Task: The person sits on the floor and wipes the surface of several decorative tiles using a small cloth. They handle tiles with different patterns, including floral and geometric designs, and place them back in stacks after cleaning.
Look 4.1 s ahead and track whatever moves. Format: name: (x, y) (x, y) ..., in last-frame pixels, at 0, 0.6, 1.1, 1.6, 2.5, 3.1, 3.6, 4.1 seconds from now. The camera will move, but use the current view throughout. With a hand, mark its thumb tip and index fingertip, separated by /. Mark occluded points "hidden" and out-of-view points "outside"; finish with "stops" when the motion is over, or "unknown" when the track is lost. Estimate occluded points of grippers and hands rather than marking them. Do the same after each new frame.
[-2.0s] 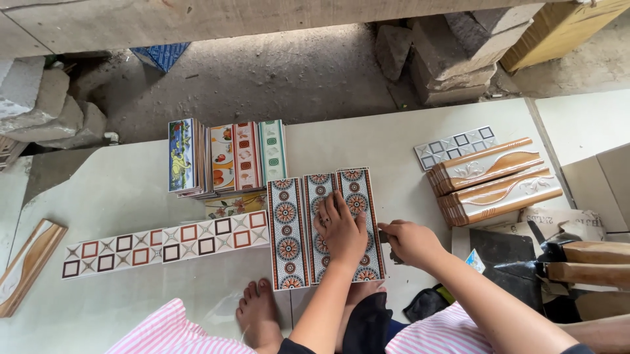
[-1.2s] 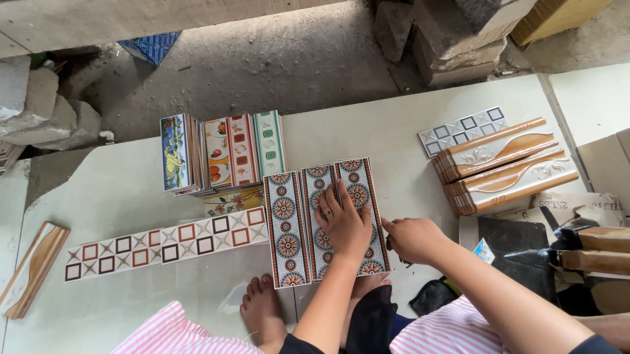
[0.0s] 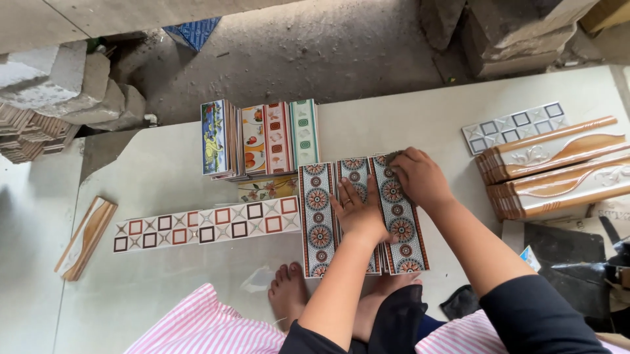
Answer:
small grey cloth: (397, 167) (433, 242) (449, 181) (461, 137) outside (556, 203) (542, 189) (503, 194)
tile with black and grey squares: (515, 128) (515, 128) (515, 128) (515, 124) (598, 122) (495, 251) (499, 264) (481, 252)
left hand: (398, 240)/(369, 177) (397, 242)/(367, 181) (398, 219)/(396, 177) (401, 211)/(399, 181) (417, 235)/(405, 184) (472, 231)/(516, 255) (467, 274)/(512, 246) (500, 308)/(492, 233)
right hand: (397, 168)/(395, 165) (429, 241)/(428, 235) (453, 172)/(448, 164) (463, 137)/(463, 126) outside (601, 186)/(613, 169) (540, 178)/(539, 186) (501, 208)/(499, 216)

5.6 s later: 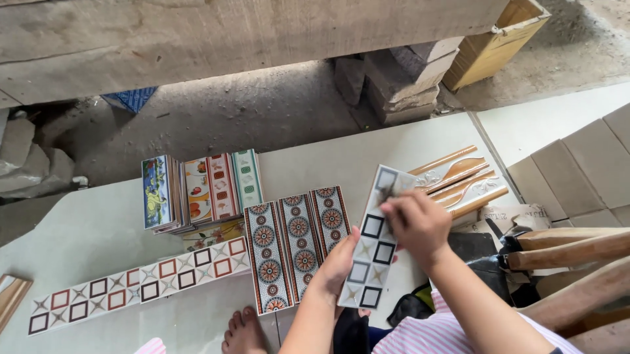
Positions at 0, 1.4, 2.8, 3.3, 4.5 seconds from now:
small grey cloth: (390, 200) (335, 271) (381, 205) (383, 249) (256, 303)
tile with black and grey squares: (376, 239) (355, 218) (399, 256) (298, 216) (190, 269)
left hand: (357, 227)/(390, 239) (337, 219)/(366, 216) (383, 236)/(411, 246) (286, 204)/(303, 196) (190, 271)/(165, 298)
right hand: (383, 208)/(390, 207) (333, 278)/(347, 276) (384, 200)/(393, 203) (370, 207)/(356, 211) (237, 278)/(245, 261)

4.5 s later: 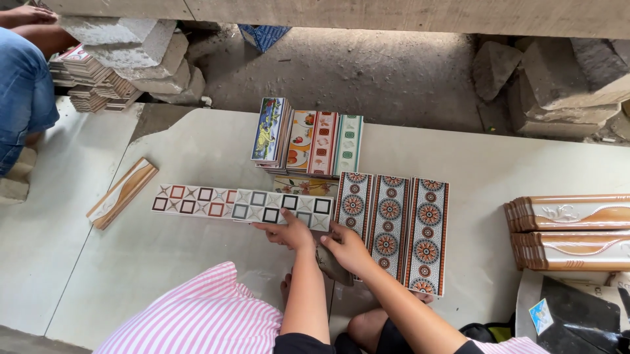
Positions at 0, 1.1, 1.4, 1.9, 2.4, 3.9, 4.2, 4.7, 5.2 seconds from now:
small grey cloth: (332, 264) (349, 240) (420, 204) hidden hidden (529, 242) (482, 251) (479, 276) (495, 261)
brown and white embossed tile: (596, 250) (596, 250) (596, 250) (596, 250) (603, 248) (468, 242) (457, 232) (469, 264) (473, 262)
left hand: (281, 211)/(255, 226) (334, 191)/(331, 193) (383, 197)/(385, 180) (470, 265)/(471, 241) (467, 262)/(463, 241) (463, 243)/(486, 269) (451, 223)/(507, 258) (470, 309)/(480, 305) (483, 303)/(490, 289)
right hand: (323, 234)/(331, 221) (351, 212)/(343, 207) (428, 174)/(421, 170) (555, 248)/(580, 226) (567, 267)/(560, 229) (507, 249)/(520, 235) (473, 263)/(478, 251) (473, 268)/(476, 245) (487, 258)/(489, 231)

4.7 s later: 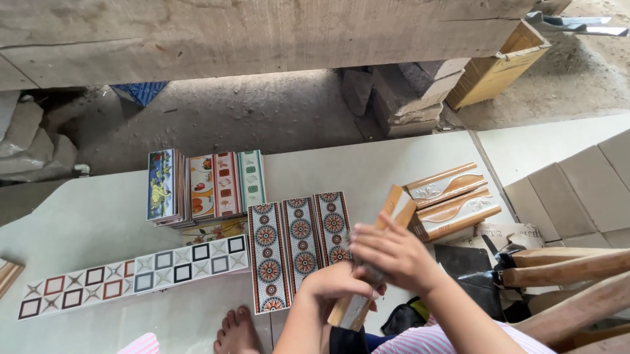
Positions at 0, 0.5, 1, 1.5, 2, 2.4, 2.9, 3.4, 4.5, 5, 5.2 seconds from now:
small grey cloth: (366, 265) (375, 249) (369, 227) (353, 253) (349, 219) (312, 269) (336, 263) (359, 231) (388, 261) (372, 266) (373, 260)
brown and white embossed tile: (372, 258) (376, 251) (361, 235) (341, 231) (335, 223) (306, 220) (314, 219) (328, 219) (378, 238) (370, 230) (374, 223)
left hand: (375, 297)/(383, 290) (379, 287)/(386, 273) (389, 275)/(370, 218) (325, 223)/(367, 221) (321, 218)/(363, 217) (283, 216)/(327, 200) (302, 221)/(358, 212) (327, 220)/(364, 218) (362, 248)/(342, 222) (353, 249)/(335, 223) (356, 248)/(337, 222)
right hand: (361, 261)/(357, 241) (370, 248)/(365, 226) (381, 241)/(369, 225) (351, 261)/(342, 239) (350, 237)/(341, 219) (327, 289)/(313, 274) (349, 272)/(335, 254) (357, 241)/(355, 219) (380, 237)/(384, 237) (370, 244)/(374, 244) (372, 240)/(375, 240)

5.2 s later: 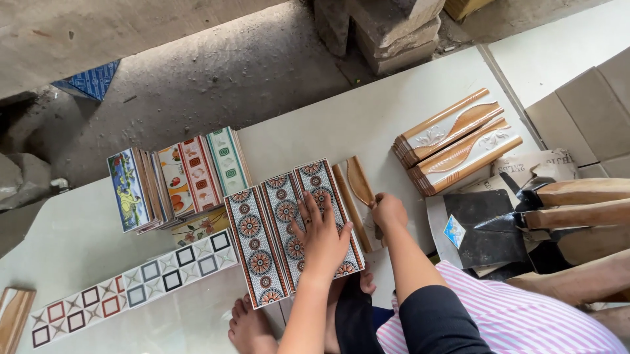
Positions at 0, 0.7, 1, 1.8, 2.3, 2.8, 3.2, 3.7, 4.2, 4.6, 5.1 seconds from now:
small grey cloth: (378, 224) (387, 222) (404, 209) (444, 194) (383, 203) (396, 290) (347, 222) (358, 213) (370, 222) (325, 262) (385, 200)
brown and white embossed tile: (358, 205) (355, 222) stops
brown and white embossed tile: (471, 155) (471, 155) (471, 155) (468, 155) (387, 157) (289, 221) (367, 247) (360, 247) (365, 256) (338, 210) (389, 246)
left hand: (351, 223)/(326, 197) (352, 223)/(328, 197) (351, 222)/(327, 197) (353, 218)/(330, 191) (330, 201)/(355, 191) (238, 228)/(311, 189) (328, 241)/(385, 210) (338, 243)/(385, 227) (349, 247)/(392, 261) (306, 223)/(360, 196) (369, 230)/(397, 232)
right hand: (374, 203)/(379, 201) (382, 204)/(390, 207) (415, 165)/(415, 194) (438, 173)/(440, 180) (396, 168)/(389, 172) (353, 279)/(359, 273) (337, 229)/(358, 155) (354, 199)/(354, 157) (372, 196)/(380, 149) (329, 278)/(328, 238) (382, 187)/(390, 144)

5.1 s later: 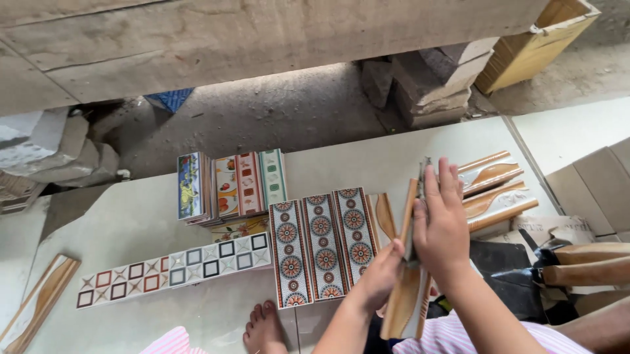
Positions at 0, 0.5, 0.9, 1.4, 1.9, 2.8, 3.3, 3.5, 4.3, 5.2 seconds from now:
small grey cloth: (418, 211) (346, 258) (441, 211) (341, 250) (357, 239) (405, 221) (418, 247) (426, 237) (405, 228) (393, 224)
brown and white embossed tile: (411, 264) (344, 214) (424, 264) (329, 220) (360, 232) (399, 250) (397, 249) (406, 240) (398, 227) (389, 224)
left hand: (398, 241)/(421, 249) (327, 212)/(361, 197) (422, 251)/(435, 250) (307, 213)/(344, 199) (324, 212)/(382, 210) (385, 227)/(417, 239) (382, 224)/(393, 229) (392, 224)/(386, 224) (409, 252)/(407, 237) (406, 254)/(406, 242)
right hand: (416, 203)/(427, 169) (345, 268)/(343, 233) (445, 201)/(461, 168) (343, 271)/(332, 244) (365, 248)/(353, 234) (414, 195)/(415, 174) (399, 227)/(415, 214) (414, 220)/(422, 207) (400, 220)/(409, 210) (393, 216)/(399, 208)

